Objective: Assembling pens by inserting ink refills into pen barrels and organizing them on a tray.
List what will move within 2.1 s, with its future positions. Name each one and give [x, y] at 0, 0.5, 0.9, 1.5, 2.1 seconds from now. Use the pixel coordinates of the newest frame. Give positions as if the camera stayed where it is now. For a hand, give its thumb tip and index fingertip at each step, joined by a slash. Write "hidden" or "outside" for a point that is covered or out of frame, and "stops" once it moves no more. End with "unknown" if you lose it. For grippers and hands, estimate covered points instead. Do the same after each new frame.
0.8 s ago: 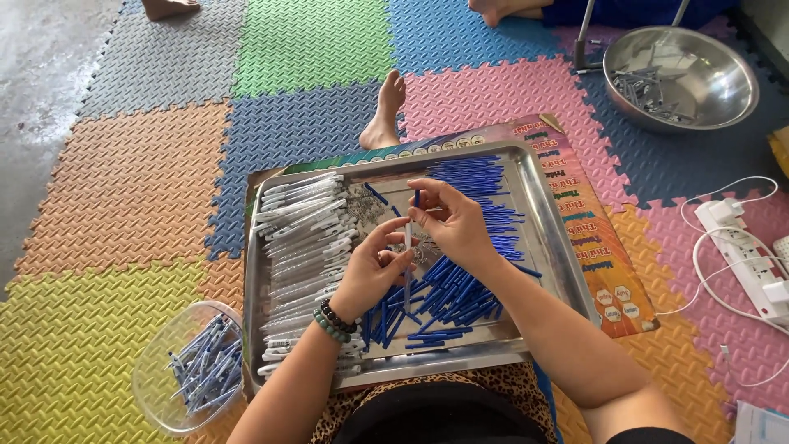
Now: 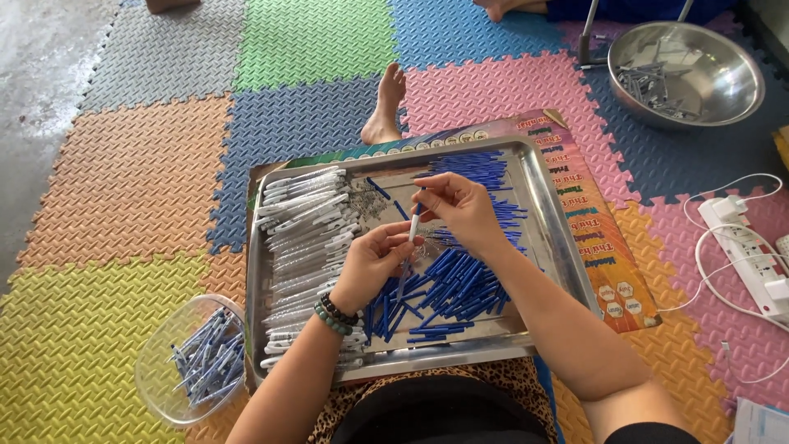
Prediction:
white and clear pen barrel: [408, 250] [408, 254] [405, 253] [405, 252] [375, 227]
left hand: [409, 244]/[409, 223] [408, 244]/[410, 227] [405, 241]/[408, 222] [403, 238]/[409, 220] [364, 213]/[365, 191]
right hand: [419, 194]/[414, 180] [418, 201]/[418, 196] [414, 201]/[414, 202] [415, 202]/[415, 200] [417, 234]/[417, 228]

